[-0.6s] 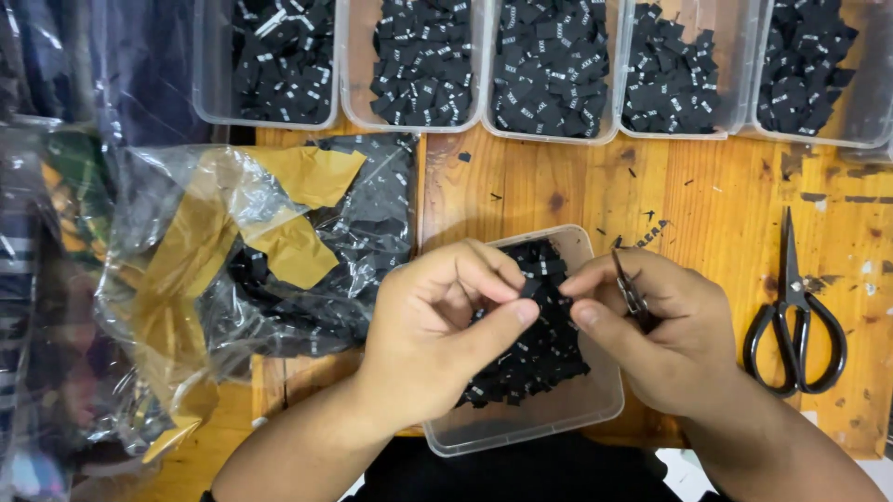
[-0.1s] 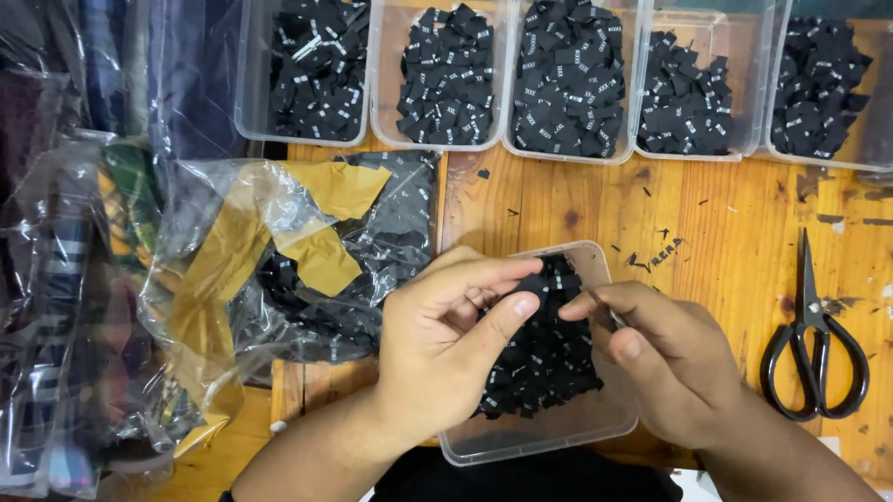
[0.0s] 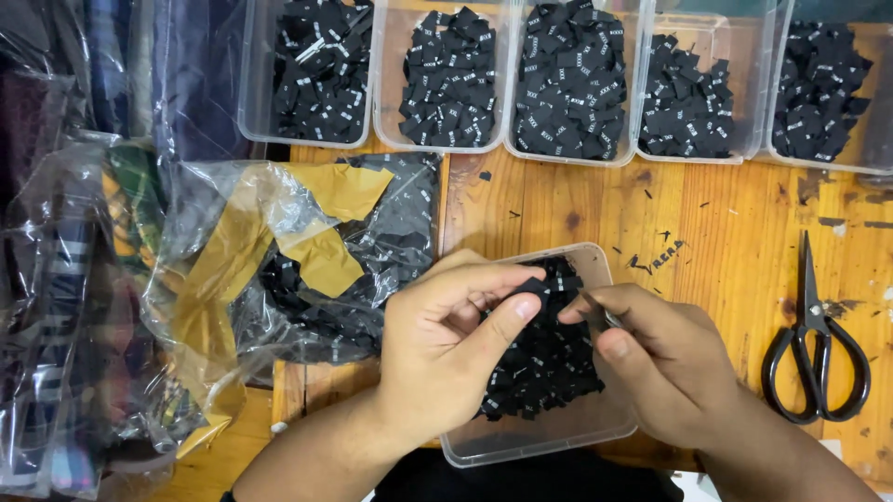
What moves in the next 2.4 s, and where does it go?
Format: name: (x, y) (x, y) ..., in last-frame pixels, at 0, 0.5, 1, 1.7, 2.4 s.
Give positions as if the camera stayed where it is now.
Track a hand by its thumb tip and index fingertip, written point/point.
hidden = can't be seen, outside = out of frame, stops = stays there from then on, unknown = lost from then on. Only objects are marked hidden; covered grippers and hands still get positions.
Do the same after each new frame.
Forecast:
small black thread snips: (604, 315) (586, 313) (588, 312) (591, 311) (580, 328)
small black fabric size label: (539, 286) (537, 300) stops
left hand: (535, 300)/(539, 274) (536, 308)/(539, 284) (539, 313)/(543, 286) (541, 314)/(548, 285) (530, 307)/(537, 297)
right hand: (610, 335)/(569, 316) (583, 333)/(564, 307) (583, 330)/(564, 304) (585, 329)/(565, 302) (581, 351)/(556, 311)

